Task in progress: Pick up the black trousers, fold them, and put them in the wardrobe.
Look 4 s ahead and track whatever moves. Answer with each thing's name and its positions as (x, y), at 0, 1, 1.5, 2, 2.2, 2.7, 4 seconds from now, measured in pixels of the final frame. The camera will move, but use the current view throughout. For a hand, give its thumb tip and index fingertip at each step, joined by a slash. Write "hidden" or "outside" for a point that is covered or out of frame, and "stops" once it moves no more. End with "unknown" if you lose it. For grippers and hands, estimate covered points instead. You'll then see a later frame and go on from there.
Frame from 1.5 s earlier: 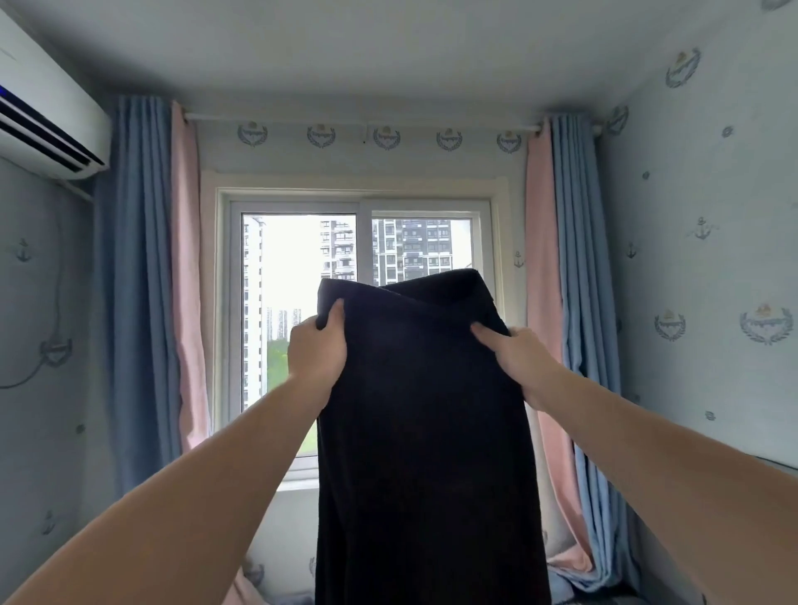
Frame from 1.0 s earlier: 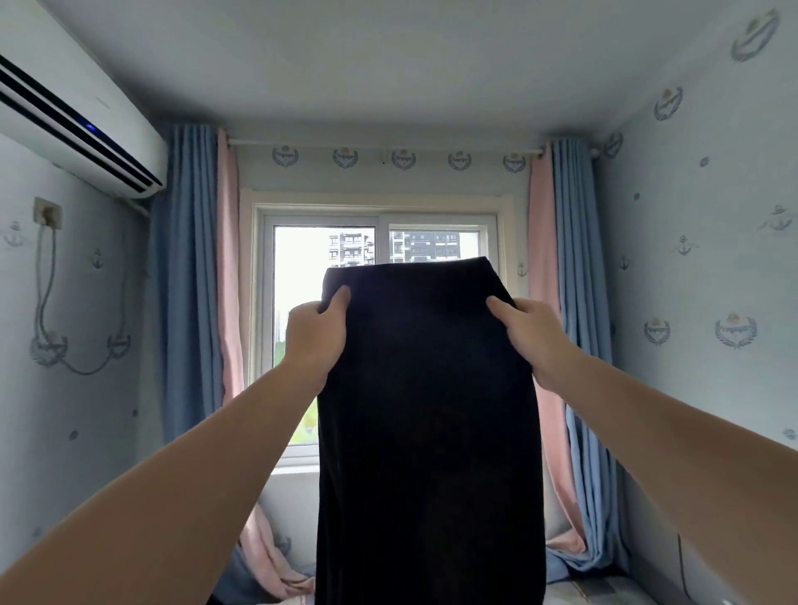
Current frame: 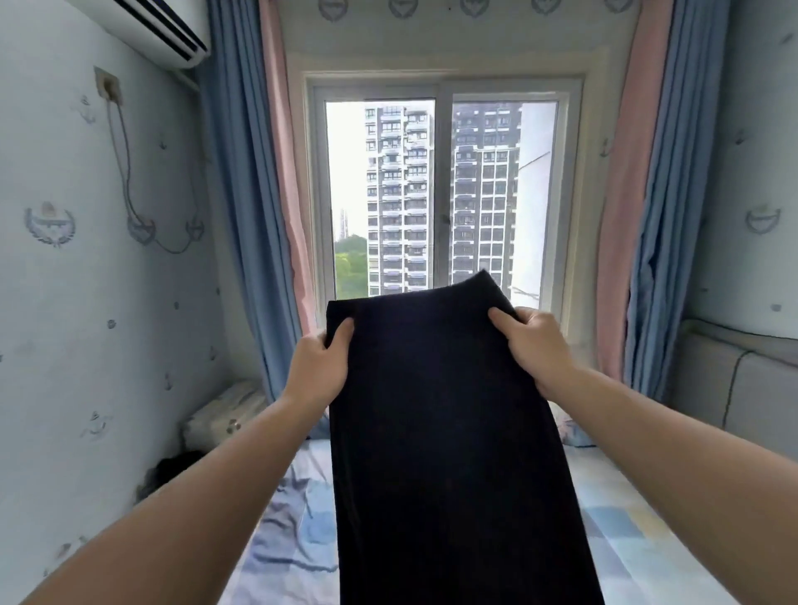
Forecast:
black trousers: (449, 449) outside outside outside outside outside outside
left hand: (349, 317)/(359, 346) (335, 520)/(325, 520) outside outside outside outside outside
right hand: (488, 308)/(481, 321) (389, 514)/(397, 514) outside/(403, 587) outside outside outside outside

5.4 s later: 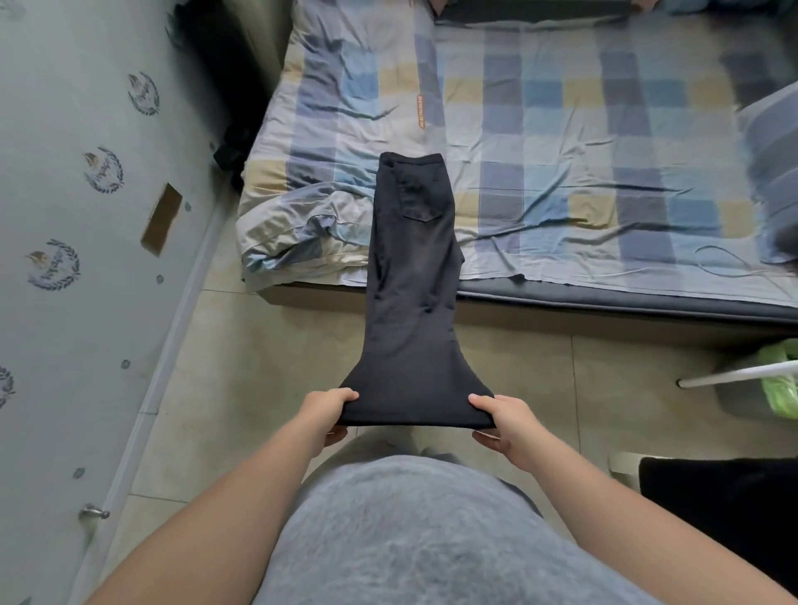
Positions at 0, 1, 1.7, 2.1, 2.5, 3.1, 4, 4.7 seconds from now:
black trousers: (411, 299) (405, 166) (411, 194) (411, 194) (412, 223) (412, 203) (411, 154) (415, 197)
left hand: (358, 396)/(349, 402) (374, 143)/(376, 146) (390, 173)/(396, 188) (391, 249)/(393, 263) (385, 294)/(370, 303) (374, 277)/(366, 278) (376, 141)/(376, 144) (406, 170)/(397, 157)
right hand: (466, 400)/(471, 406) (455, 147)/(453, 150) (443, 180)/(440, 191) (441, 259)/(438, 268) (432, 300)/(442, 309) (442, 277)/(444, 282) (449, 154)/(447, 154) (424, 181)/(427, 173)

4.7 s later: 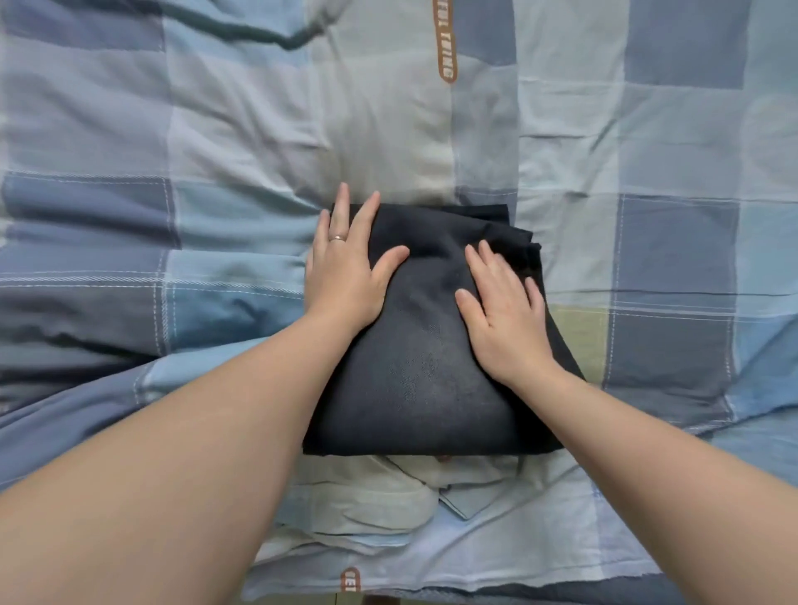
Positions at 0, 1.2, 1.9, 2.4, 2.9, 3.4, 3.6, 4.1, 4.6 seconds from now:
black trousers: (430, 337) (478, 500) outside hidden hidden hidden hidden hidden hidden
left hand: (401, 245)/(373, 194) (396, 476)/(333, 407) outside unknown
right hand: (459, 291)/(465, 247) (552, 514)/(542, 481) unknown

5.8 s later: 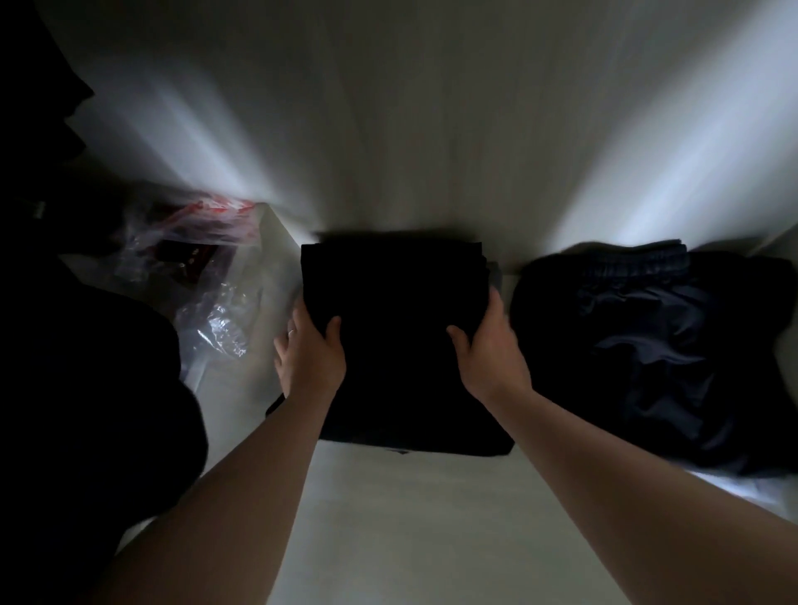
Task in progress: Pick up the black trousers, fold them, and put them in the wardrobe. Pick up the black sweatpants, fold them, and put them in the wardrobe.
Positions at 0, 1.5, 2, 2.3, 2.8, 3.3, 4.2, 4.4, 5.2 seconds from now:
black trousers: (397, 343) (370, 349) (370, 349) (370, 349) (370, 349) (370, 349) hidden hidden hidden
left hand: (333, 319)/(298, 297) outside unknown
right hand: (451, 328)/(481, 295) outside unknown

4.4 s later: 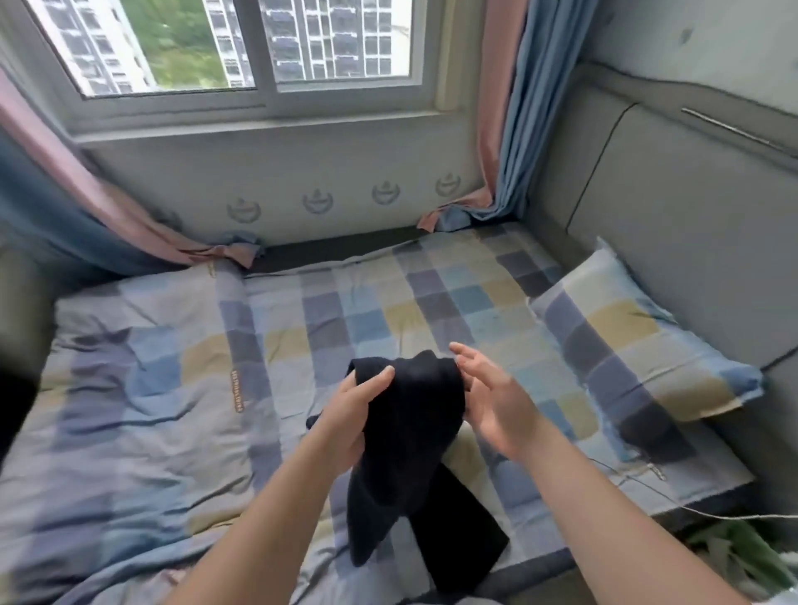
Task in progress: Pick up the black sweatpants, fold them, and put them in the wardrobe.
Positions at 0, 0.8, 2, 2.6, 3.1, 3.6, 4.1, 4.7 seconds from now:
black sweatpants with white drawstring: (411, 449) (504, 417) (562, 424) (579, 408) (630, 447) (608, 459) (597, 424) (598, 448)
left hand: (396, 372)/(404, 371) (440, 372)/(429, 364) (515, 348)/(519, 348) (537, 276)/(545, 281) (596, 382)/(569, 362) (556, 377)/(546, 407) (563, 306)/(569, 322) (603, 435)/(558, 401)
right hand: (455, 362)/(446, 348) (542, 400)/(544, 406) (599, 333)/(596, 329) (556, 404)/(560, 423) (612, 325)/(605, 340) (609, 335)/(594, 314) (549, 449)/(539, 425) (589, 358)/(581, 359)

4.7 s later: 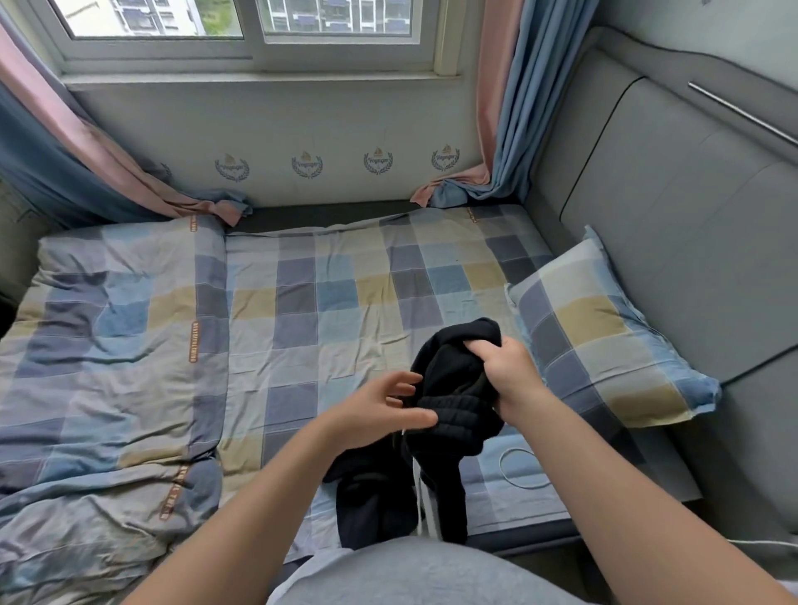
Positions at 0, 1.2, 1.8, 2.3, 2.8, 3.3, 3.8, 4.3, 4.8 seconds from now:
black sweatpants with white drawstring: (430, 430) (394, 406) (450, 423) (421, 418) (396, 436) (387, 430) (379, 339) (368, 104) outside
left hand: (438, 418)/(426, 381) (375, 328)/(389, 330) (437, 403)/(405, 355) (365, 365)/(382, 351) (279, 419)/(298, 411) (293, 397)/(295, 388) (258, 226)/(250, 233) outside outside
right hand: (464, 340)/(457, 340) (432, 415)/(425, 407) (482, 349)/(469, 345) (489, 337)/(457, 328) (511, 369)/(501, 368) (488, 374)/(483, 353) (497, 214)/(505, 223) outside outside

